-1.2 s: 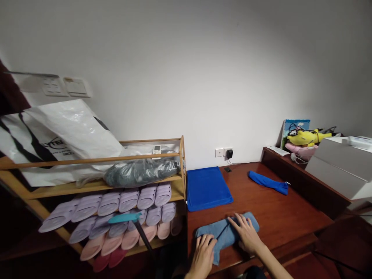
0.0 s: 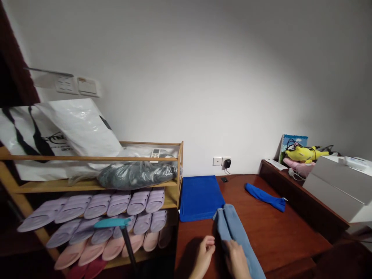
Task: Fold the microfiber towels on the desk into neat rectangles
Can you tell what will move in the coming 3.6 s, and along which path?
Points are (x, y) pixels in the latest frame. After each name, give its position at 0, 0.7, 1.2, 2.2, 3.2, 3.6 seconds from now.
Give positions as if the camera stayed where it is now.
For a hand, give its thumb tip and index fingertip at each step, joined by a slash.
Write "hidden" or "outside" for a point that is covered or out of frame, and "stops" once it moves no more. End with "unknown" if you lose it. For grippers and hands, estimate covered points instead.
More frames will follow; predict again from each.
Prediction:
gray-blue towel with white lettering: (235, 239) (241, 246) (220, 254) (227, 261) (229, 259) (229, 254)
left hand: (213, 246)/(215, 239) (221, 264)/(225, 258) outside/(200, 263) (189, 273)/(198, 255) (173, 252)/(172, 252) (172, 250)/(171, 247)
right hand: (229, 258)/(224, 243) (263, 237)/(260, 231) (232, 269)/(229, 249) (242, 262)/(241, 245) (242, 240)/(241, 237) (265, 231)/(263, 227)

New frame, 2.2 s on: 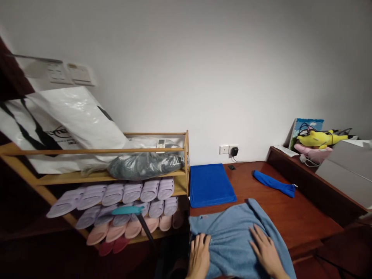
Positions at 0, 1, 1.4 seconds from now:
left hand: (203, 252)/(210, 236) (186, 235)/(185, 234) (185, 233)/(184, 230)
right hand: (252, 243)/(250, 228) (251, 224)/(250, 220) (274, 215)/(271, 211)

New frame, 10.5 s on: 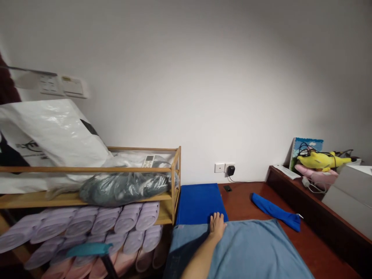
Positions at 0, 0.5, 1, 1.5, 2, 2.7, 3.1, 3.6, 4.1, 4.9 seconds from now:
gray-blue towel with white lettering: (238, 252) (241, 253) outside outside (235, 253) outside outside outside (216, 254) (218, 248)
left hand: (226, 222)/(224, 215) (230, 211)/(228, 208) (223, 216)/(224, 211) (201, 216)/(203, 210) (190, 214)/(191, 207) (202, 264)/(198, 268) outside (185, 233)/(179, 238) (188, 217)/(188, 222) (205, 227)/(208, 215)

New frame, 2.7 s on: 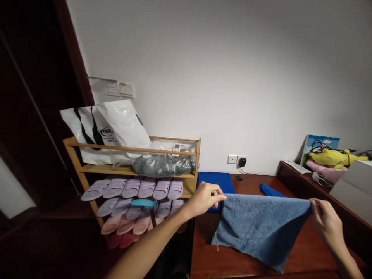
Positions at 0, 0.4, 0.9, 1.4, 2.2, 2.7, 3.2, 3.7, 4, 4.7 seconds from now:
gray-blue towel with white lettering: (260, 227) (258, 240) (234, 232) (229, 219) (230, 217) (229, 220) (230, 222) stops
left hand: (227, 197)/(224, 201) (223, 219)/(217, 224) (209, 196)/(203, 200) (207, 192)/(206, 196) (220, 202)/(222, 193) (219, 203)/(218, 195) (220, 234)/(220, 217) (221, 230)/(219, 218) (197, 220)/(202, 215) (217, 235)/(217, 221)
right hand: (311, 204)/(308, 203) (319, 216)/(316, 214) (263, 200)/(264, 205) (254, 194)/(254, 201) (225, 200)/(225, 194) (240, 206)/(244, 200) (231, 227)/(233, 216) (233, 226)/(235, 219) (246, 241)/(248, 229) (241, 239)/(245, 227)

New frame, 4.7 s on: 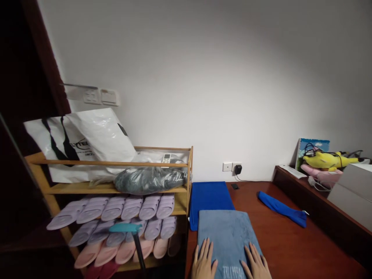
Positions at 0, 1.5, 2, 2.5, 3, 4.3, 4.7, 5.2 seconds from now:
gray-blue towel with white lettering: (228, 244) hidden (227, 252) (234, 265) (231, 269) (221, 234) (218, 229) (220, 228)

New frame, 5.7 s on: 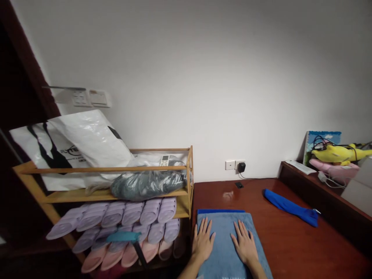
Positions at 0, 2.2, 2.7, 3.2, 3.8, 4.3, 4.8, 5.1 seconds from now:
gray-blue towel with white lettering: (227, 246) (228, 246) (228, 255) (227, 244) (225, 225) (219, 205) stops
folded bright blue towel: (221, 212) (221, 212) (218, 213) (215, 205) (194, 227) (195, 207) stops
left hand: (214, 234)/(212, 221) (204, 222)/(206, 215) outside/(213, 264) outside/(212, 260) (220, 260)/(216, 239) (216, 226)/(212, 213) (214, 224)/(211, 212) (215, 223)/(212, 211)

